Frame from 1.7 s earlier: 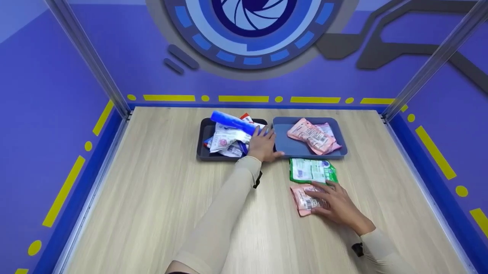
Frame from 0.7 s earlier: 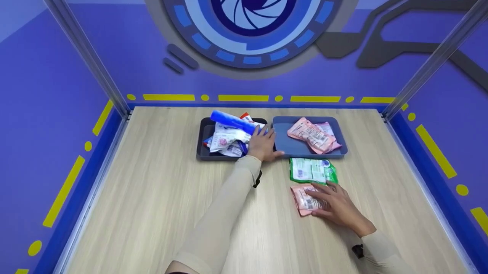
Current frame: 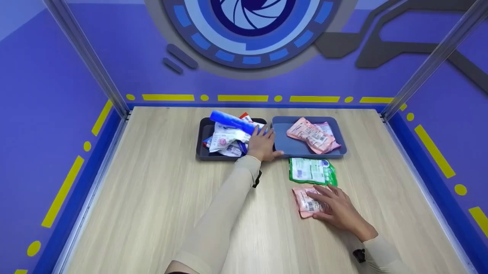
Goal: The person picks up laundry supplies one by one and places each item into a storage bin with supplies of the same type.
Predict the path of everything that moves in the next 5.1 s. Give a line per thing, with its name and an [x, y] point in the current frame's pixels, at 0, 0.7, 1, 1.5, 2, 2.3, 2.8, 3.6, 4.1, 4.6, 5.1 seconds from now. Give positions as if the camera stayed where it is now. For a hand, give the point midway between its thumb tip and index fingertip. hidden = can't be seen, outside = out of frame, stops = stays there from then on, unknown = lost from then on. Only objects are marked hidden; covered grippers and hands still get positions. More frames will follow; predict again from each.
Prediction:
pink laundry packet: [311, 201] [313, 203] [313, 203] [314, 203] [315, 203] [315, 203] [315, 203] [316, 204] [318, 203] [319, 202] [320, 196]
right hand: [312, 206] [314, 208] [314, 208] [314, 207] [315, 206] [316, 205] [318, 204] [320, 204] [322, 204] [323, 203] [324, 197]

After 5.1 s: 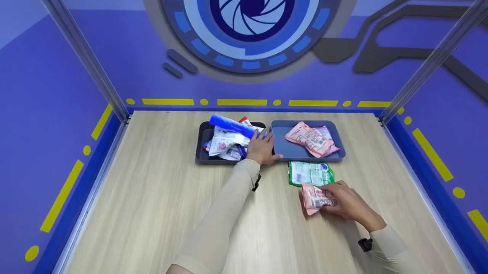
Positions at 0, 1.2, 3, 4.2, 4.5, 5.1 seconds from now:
pink laundry packet: [319, 199] [322, 189] [321, 170] [319, 163] [319, 161] [318, 158]
right hand: [324, 201] [326, 191] [325, 173] [322, 166] [322, 164] [322, 161]

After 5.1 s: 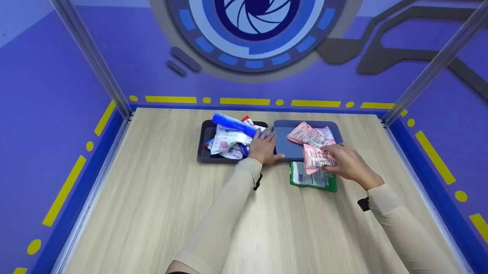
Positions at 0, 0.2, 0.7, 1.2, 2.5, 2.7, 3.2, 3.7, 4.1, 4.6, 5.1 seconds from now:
pink laundry packet: [320, 158] [320, 156] [319, 152] [318, 147] [315, 140] [313, 139] [312, 136] [311, 134] stops
right hand: [323, 162] [323, 160] [322, 155] [321, 151] [317, 145] [316, 143] [315, 142] [313, 139] [312, 138] stops

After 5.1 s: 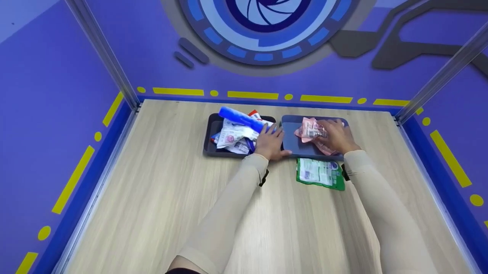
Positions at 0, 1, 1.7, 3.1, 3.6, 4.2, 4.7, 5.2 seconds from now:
right hand: [318, 134] [318, 133] [319, 134] [317, 140] [315, 149] [315, 156] [315, 163] [314, 166]

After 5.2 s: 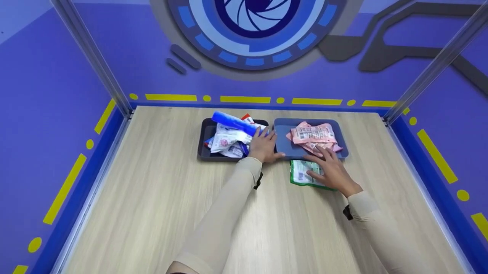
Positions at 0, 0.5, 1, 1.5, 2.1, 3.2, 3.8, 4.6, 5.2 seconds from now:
right hand: [308, 167] [307, 170] [307, 172] [307, 174] [308, 176] [310, 180] stops

